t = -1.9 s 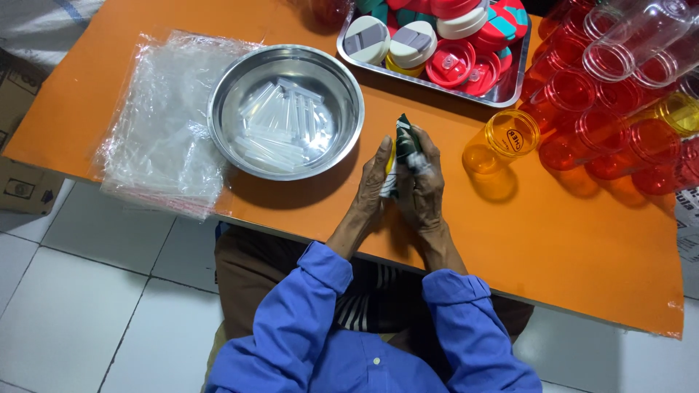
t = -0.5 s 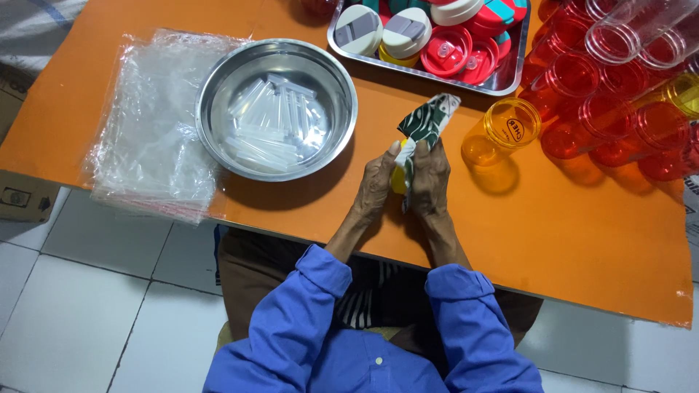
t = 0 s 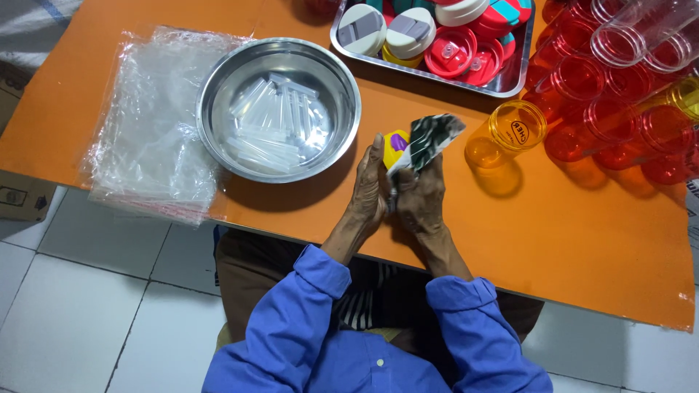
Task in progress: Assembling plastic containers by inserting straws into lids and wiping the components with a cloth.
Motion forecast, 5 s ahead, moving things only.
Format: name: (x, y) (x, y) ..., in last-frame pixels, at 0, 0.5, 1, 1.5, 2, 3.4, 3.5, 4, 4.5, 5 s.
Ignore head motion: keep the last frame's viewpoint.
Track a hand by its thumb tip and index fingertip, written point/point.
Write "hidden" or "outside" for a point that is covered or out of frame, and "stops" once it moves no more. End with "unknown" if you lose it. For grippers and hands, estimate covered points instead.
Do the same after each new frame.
yellow lid with purple flap: (398, 152) (411, 155) (398, 143) (399, 143) (390, 146) (389, 147) (389, 148) (396, 151) (385, 148) (386, 150)
green and white patterned cloth: (426, 144) (456, 124) (385, 156) (398, 154) (400, 156) (416, 158) (412, 158) (414, 155) (437, 125) (428, 138)
left hand: (382, 134)/(398, 144) (402, 143)/(412, 148) (377, 142)/(392, 138) (391, 141)/(405, 131) (387, 145)/(397, 138) (379, 136)/(392, 127) (379, 141)/(389, 131) (387, 142)/(398, 134) (366, 137)/(382, 127) (371, 144)/(387, 130)
right hand: (399, 162)/(417, 135) (450, 149)/(437, 138) (408, 166)/(393, 146) (391, 167)/(393, 149) (398, 164)/(412, 149) (407, 179)/(403, 215) (401, 184)/(392, 206) (393, 163)/(395, 153) (423, 155)/(424, 154) (413, 158)/(426, 155)

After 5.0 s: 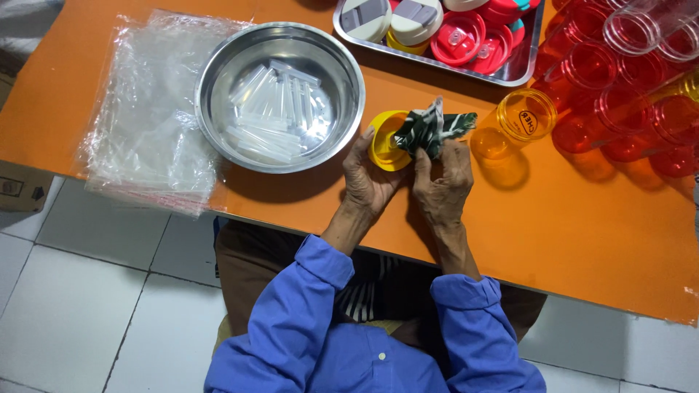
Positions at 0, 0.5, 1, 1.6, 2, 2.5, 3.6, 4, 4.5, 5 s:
yellow lid with purple flap: (391, 140) (395, 140) (396, 142) (396, 142) (400, 146) (412, 147) (397, 152) (396, 154) (403, 157) (403, 157)
green and white patterned cloth: (434, 129) (439, 155) (548, 193) (564, 202) stops
left hand: (375, 133)/(392, 119) (371, 129)/(390, 126) (368, 130)/(406, 130) (365, 127)/(408, 131) (374, 127)/(403, 126) (389, 138)/(390, 131) (386, 171)/(382, 152) (325, 119)/(330, 108) (312, 102)/(319, 84) (308, 96)/(311, 90)
right hand: (418, 149)/(431, 146) (445, 188)/(450, 180) (564, 226)/(572, 209) (587, 236)/(598, 217) (388, 185)/(433, 121) (398, 172)/(439, 129) (393, 174)/(422, 132) (402, 171)/(420, 130) (385, 182)/(405, 142) (316, 125)/(319, 108)

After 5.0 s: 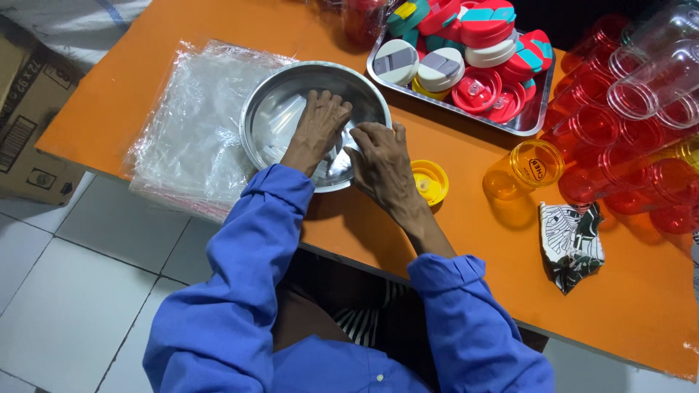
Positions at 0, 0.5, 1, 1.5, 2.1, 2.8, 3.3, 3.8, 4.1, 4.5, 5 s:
yellow lid with purple flap: (426, 182) (426, 182) (426, 182) (426, 180) (425, 170) stops
clear plastic straw: hidden (382, 87) (479, 141) (470, 152) (449, 160) (445, 159) (444, 158) stops
left hand: (338, 122)/(340, 117) (381, 84)/(383, 65) (449, 128)/(446, 128) (435, 206)/(417, 158) (436, 188)/(430, 163) (429, 174)/(429, 167) stops
right hand: (346, 147)/(350, 133) (383, 120)/(390, 89) (468, 141)/(477, 130) (462, 151)/(464, 147) (442, 157)/(448, 155) (440, 155)/(444, 154) (436, 156)/(440, 159) (436, 156)/(439, 159) (434, 157)/(439, 160) (434, 156)/(441, 157) (436, 157)/(436, 147)

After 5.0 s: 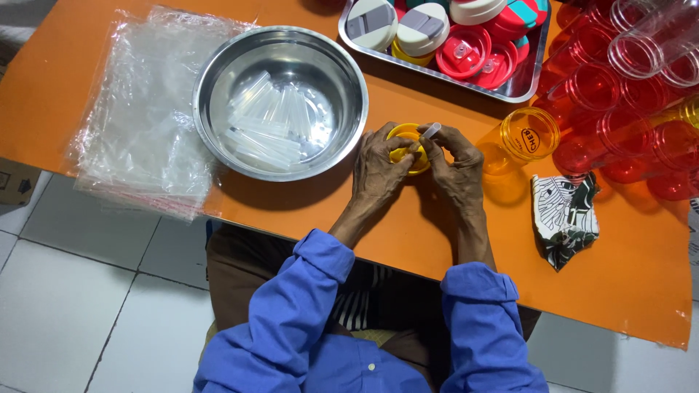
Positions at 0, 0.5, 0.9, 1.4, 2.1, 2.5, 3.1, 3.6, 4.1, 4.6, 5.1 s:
yellow lid with purple flap: (408, 148) (409, 148) (409, 148) (408, 148) (408, 149) (409, 149) (409, 150) (410, 151) (412, 151) (419, 154) (421, 164)
clear plastic straw: (426, 135) (426, 136) (425, 136) (426, 137) (426, 137) (426, 138) (426, 139) (424, 139) (426, 140) (433, 141) (444, 144)
left hand: (414, 155)/(415, 148) (416, 153)/(416, 150) (414, 156)/(415, 146) (415, 155)/(415, 147) (415, 156)/(414, 146) (414, 156)/(414, 148) (414, 155)/(415, 147) (412, 154)/(415, 147) (415, 159)/(415, 146) (414, 180)/(405, 129) (427, 185)/(405, 141)
right hand: (421, 137)/(421, 126) (422, 136)/(419, 133) (421, 136)/(420, 134) (420, 137)/(422, 137) (421, 138)/(426, 139) (420, 138)/(427, 141) (420, 139)/(428, 142) (414, 145)/(424, 141) (416, 146)/(423, 137) (430, 149)/(436, 140) (440, 166)/(452, 150)

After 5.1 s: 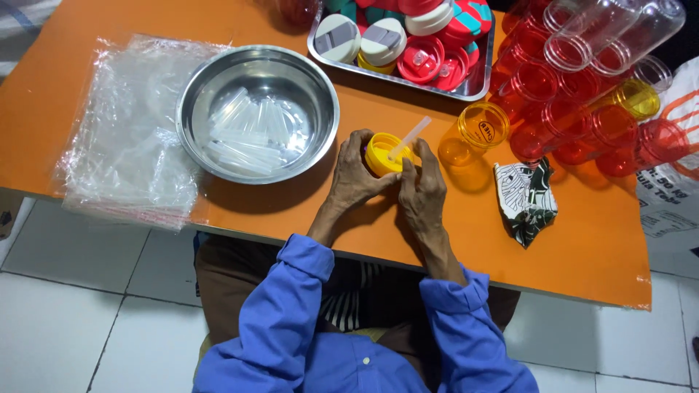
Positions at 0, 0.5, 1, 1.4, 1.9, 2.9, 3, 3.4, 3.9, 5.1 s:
yellow lid with purple flap: (390, 156) (383, 161) (372, 188) (376, 208) (375, 203) (376, 204) (376, 205) (375, 204) (374, 202) (363, 184)
green and white patterned cloth: (525, 200) (525, 202) (435, 225) (375, 181) (432, 146) (431, 178) (421, 184) (399, 188) (380, 171) (479, 212)
clear plastic straw: (410, 138) (409, 137) (400, 162) (414, 179) (401, 189) (411, 188) (406, 190) (408, 183) (416, 172) (394, 168)
left hand: (399, 177)/(375, 138) (392, 174)/(372, 140) (368, 191)/(366, 168) (391, 217)/(375, 179) (387, 217)/(368, 180) (366, 205)/(372, 183) (365, 203)/(373, 186) (368, 189)/(379, 180) (369, 201)/(365, 177) (356, 182)/(357, 169)
right hand: (407, 157)/(417, 142) (499, 215)/(528, 200) (458, 248)/(457, 238) (407, 210)/(388, 199) (454, 191)/(438, 168) (441, 183)/(440, 171) (420, 196)/(418, 186) (405, 207)/(404, 203) (418, 198)/(397, 191) (492, 212)/(493, 207)

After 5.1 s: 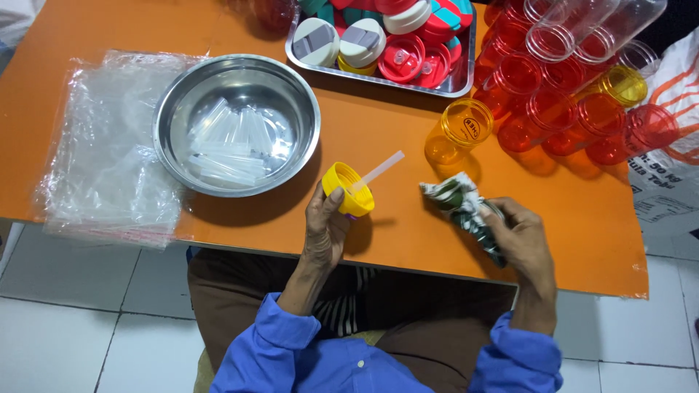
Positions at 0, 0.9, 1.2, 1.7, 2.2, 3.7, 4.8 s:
yellow lid with purple flap: (347, 190) (475, 114) (509, 86) (528, 84) (478, 105) (401, 122) (397, 120)
green and white patterned cloth: (467, 211) (486, 198) stops
transparent yellow bottle with logo: (458, 132) (458, 132) (458, 132) (458, 132) (447, 131) (393, 142) (393, 142)
left hand: (340, 189)/(341, 175) (499, 151)/(463, 62) (528, 122)/(506, 31) (465, 167)/(435, 96) (464, 147)/(441, 108) (413, 150)/(382, 122) (414, 151)/(385, 121)
right hand: (480, 210)/(481, 205) (478, 150)/(494, 72) (498, 107)/(525, 34) (492, 103)/(557, 41) (452, 124)/(498, 73) (398, 147)/(401, 85) (381, 151)/(398, 93)

